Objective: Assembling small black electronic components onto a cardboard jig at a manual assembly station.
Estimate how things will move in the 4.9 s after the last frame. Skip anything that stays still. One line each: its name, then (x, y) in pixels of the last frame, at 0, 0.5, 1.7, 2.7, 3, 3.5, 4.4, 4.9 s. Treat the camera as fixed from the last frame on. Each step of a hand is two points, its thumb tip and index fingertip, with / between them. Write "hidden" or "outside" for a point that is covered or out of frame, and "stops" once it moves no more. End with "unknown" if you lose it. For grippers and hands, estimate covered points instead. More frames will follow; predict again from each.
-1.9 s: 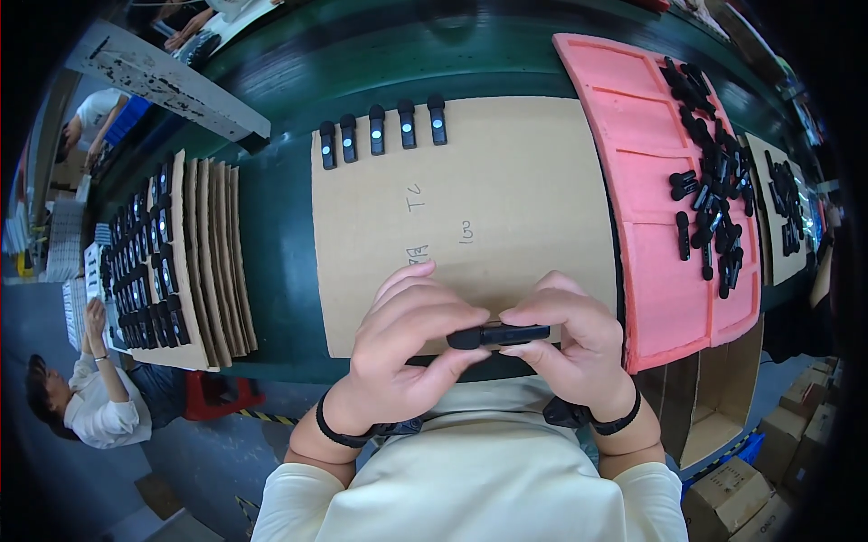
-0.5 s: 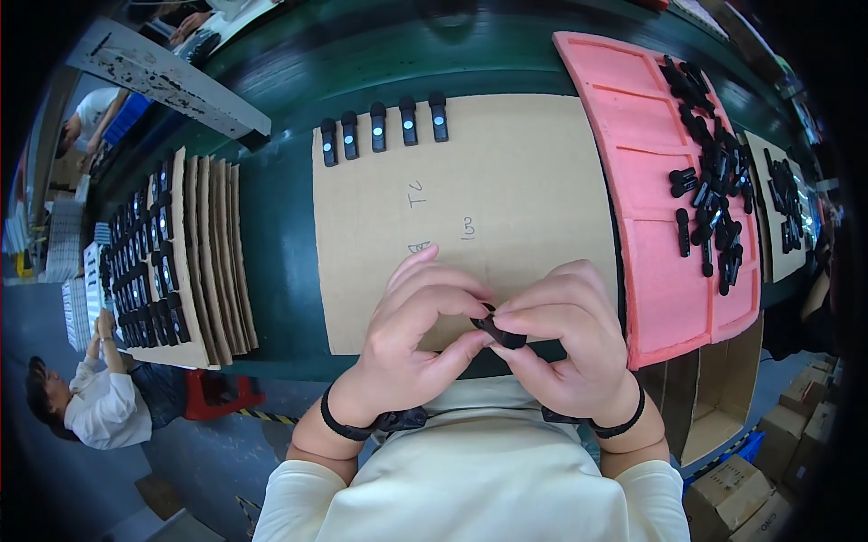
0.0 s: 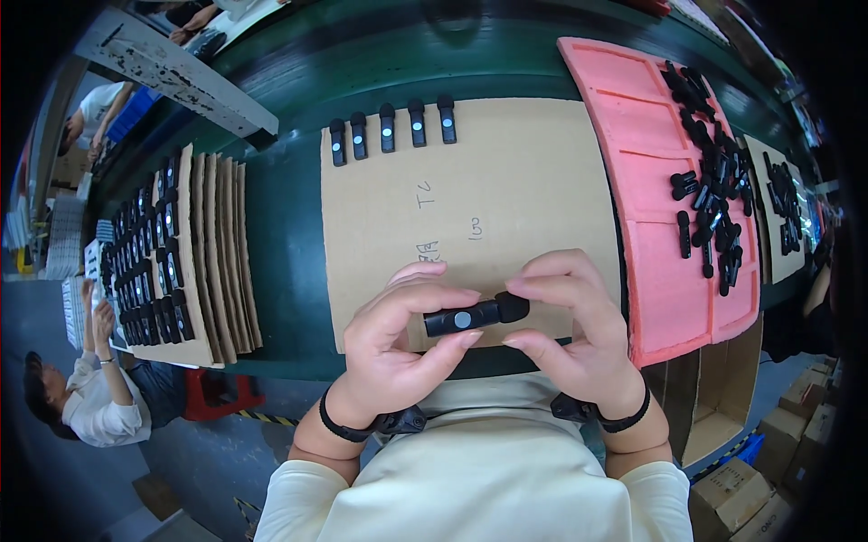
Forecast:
black clip-on microphone: (476, 316) (484, 317) (478, 124) (472, 118) stops
black clip-on microphone: (684, 234) (684, 234) (684, 234) (684, 234) (685, 234) (597, 283) (500, 320) (501, 322)
left hand: (473, 333)/(460, 301) (476, 339)/(472, 305) (325, 293)/(321, 278) (344, 299)/(345, 282) (384, 305)/(382, 287) (470, 325)/(470, 293) (490, 340)/(480, 310) (483, 337)/(484, 312)
right hand: (505, 334)/(519, 290) (508, 327)/(513, 288) (481, 107)/(478, 98) (688, 244)/(696, 239) (677, 246)/(687, 235) (599, 303)/(598, 272) (505, 340)/(505, 301) (503, 335)/(513, 302)

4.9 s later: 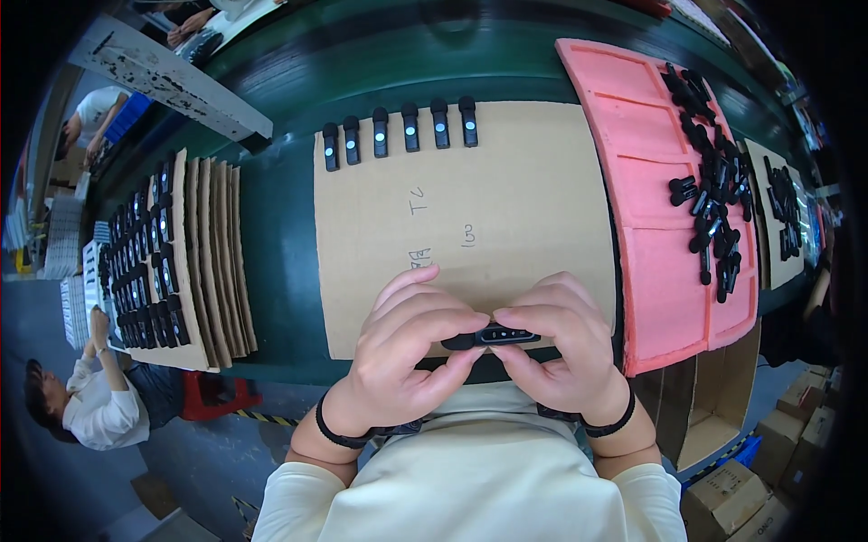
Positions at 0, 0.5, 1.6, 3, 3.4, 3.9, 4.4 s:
black clip-on microphone: (491, 336) (487, 340) (510, 133) (497, 119) stops
black clip-on microphone: hidden hidden hidden (681, 198) (654, 180) (500, 245) (500, 230)
black clip-on microphone: hidden hidden hidden (679, 187) (648, 154) (497, 218) (596, 206)
left hand: (474, 348)/(475, 323) (479, 349)/(477, 325) (446, 336)/(440, 293) (437, 347)/(441, 314) (454, 342)/(457, 302) (459, 266)/(465, 226) (480, 262)/(464, 219)
right hand: (494, 345)/(504, 315) (498, 344)/(508, 320) (535, 157)/(524, 138) (695, 203)/(687, 180) (649, 195)/(644, 166) (513, 276)/(483, 239) (545, 247)/(528, 176)

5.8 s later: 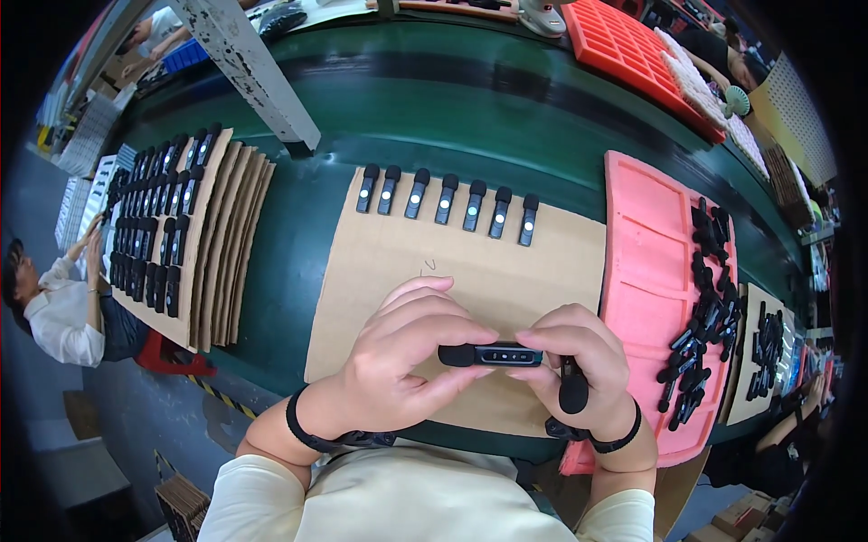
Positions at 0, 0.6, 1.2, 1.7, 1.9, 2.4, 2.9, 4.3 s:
black clip-on microphone: (491, 355) (500, 355) (507, 372) (562, 400) (607, 320) (555, 228) stops
black clip-on microphone: (572, 385) (569, 376) (579, 344) (615, 367) (653, 298) (582, 198) (582, 199) (508, 357)
left hand: (479, 369)/(487, 336) (481, 363)/(493, 342) (487, 379)/(509, 360) (472, 400)/(494, 363) (455, 391)/(473, 348) (451, 387)/(465, 350) (448, 384)/(463, 348) (486, 368)/(499, 335)
right hand: (508, 371)/(520, 330) (505, 372)/(518, 333) (519, 352)/(512, 318) (569, 391)/(553, 353) (610, 329)/(608, 300) (555, 214)/(561, 209) (564, 209)/(568, 195) (509, 369)/(521, 332)

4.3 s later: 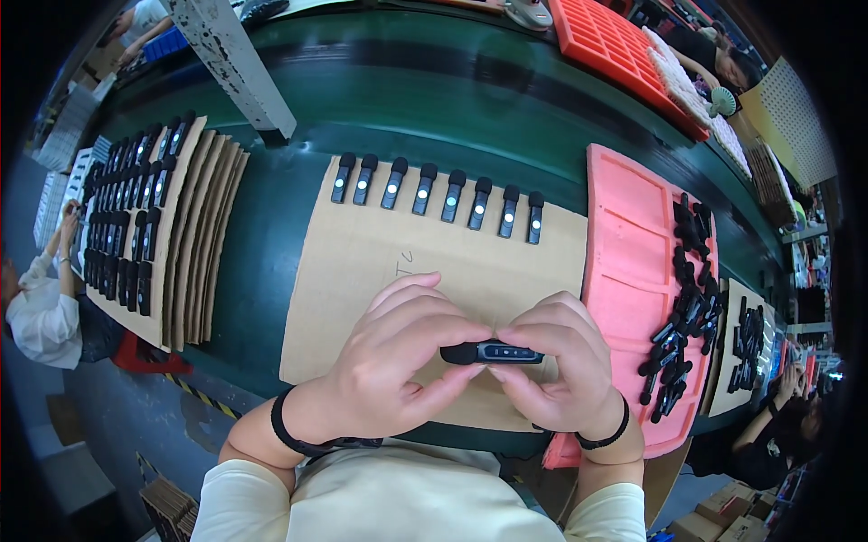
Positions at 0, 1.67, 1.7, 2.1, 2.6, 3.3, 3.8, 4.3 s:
black clip-on microphone: (491, 354) (485, 361) (485, 361) (488, 365) (484, 363) (495, 367) (689, 260) hidden
left hand: (468, 365)/(481, 332) (466, 372)/(480, 343) (466, 373)/(480, 343) (470, 374)/(486, 348) (473, 369)/(486, 346) (479, 376)/(495, 346) (420, 368)/(430, 330) (328, 337)/(328, 316)
right hand: (491, 366)/(505, 328) (497, 375)/(511, 344) (497, 375)/(511, 346) (495, 375)/(514, 348) (497, 378)/(514, 348) (492, 389)/(500, 356) (667, 284)/(729, 266) unknown

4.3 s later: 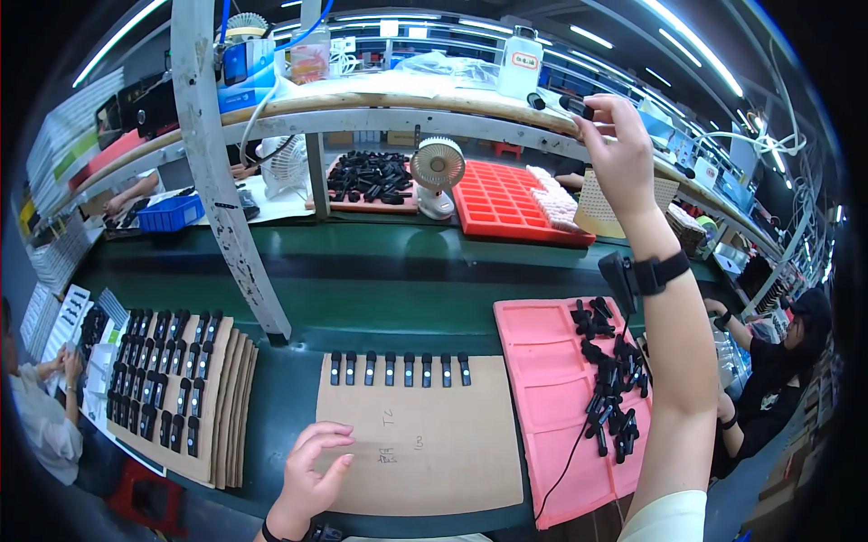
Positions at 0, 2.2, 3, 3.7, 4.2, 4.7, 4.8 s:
black clip-on microphone: (576, 107) (549, 103) hidden hidden hidden hidden hidden
black clip-on microphone: hidden hidden hidden (591, 349) (458, 430) (433, 419) (438, 417)
black clip-on microphone: hidden hidden hidden (604, 346) (476, 442) (511, 398) (499, 413)
right hand: (580, 121)/(586, 105) (574, 109)/(562, 92) (622, 252)/(612, 236) (602, 353)/(607, 342) (488, 439)/(466, 418) (479, 420)/(476, 399) (469, 433)/(463, 412)

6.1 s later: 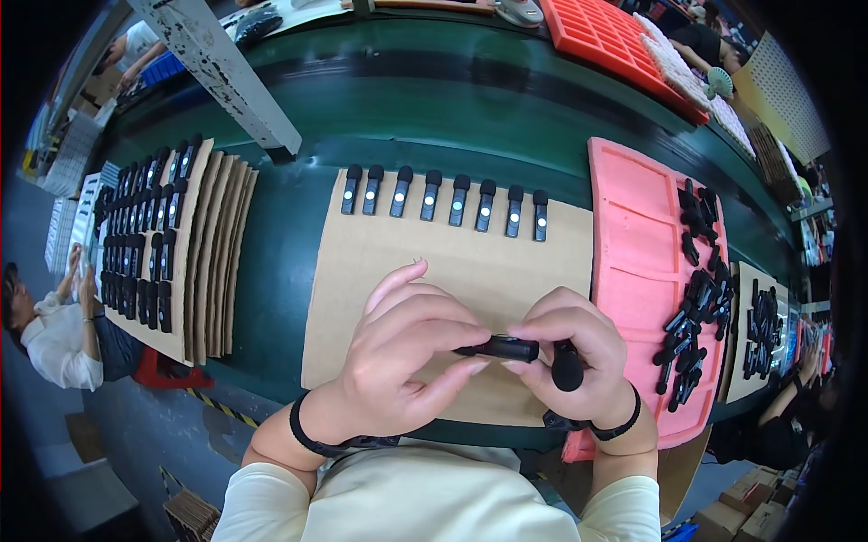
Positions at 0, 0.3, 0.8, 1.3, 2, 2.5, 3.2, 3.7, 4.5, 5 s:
black clip-on microphone: (498, 348) (501, 351) (571, 243) (560, 231) (563, 220) stops
black clip-on microphone: (567, 366) (552, 380) (591, 269) (571, 267) (501, 343) (502, 344) (496, 350) (494, 354) (507, 323) (588, 255)
left hand: (474, 361)/(480, 337) (475, 356)/(488, 330) (445, 368)/(450, 334) (440, 372)/(447, 339) (477, 364)/(485, 331) (479, 361)/(487, 329) (479, 364)/(488, 334) (480, 366)/(490, 337) (465, 361)/(467, 327) (443, 374)/(444, 342)
right hand: (505, 366)/(510, 327) (502, 361)/(506, 331) (575, 262)/(579, 242) (572, 263)/(572, 245) (498, 357)/(494, 308) (502, 357)/(512, 327) (499, 364)/(507, 328) (502, 359)/(509, 334) (518, 335)/(524, 311) (594, 278)/(599, 266)

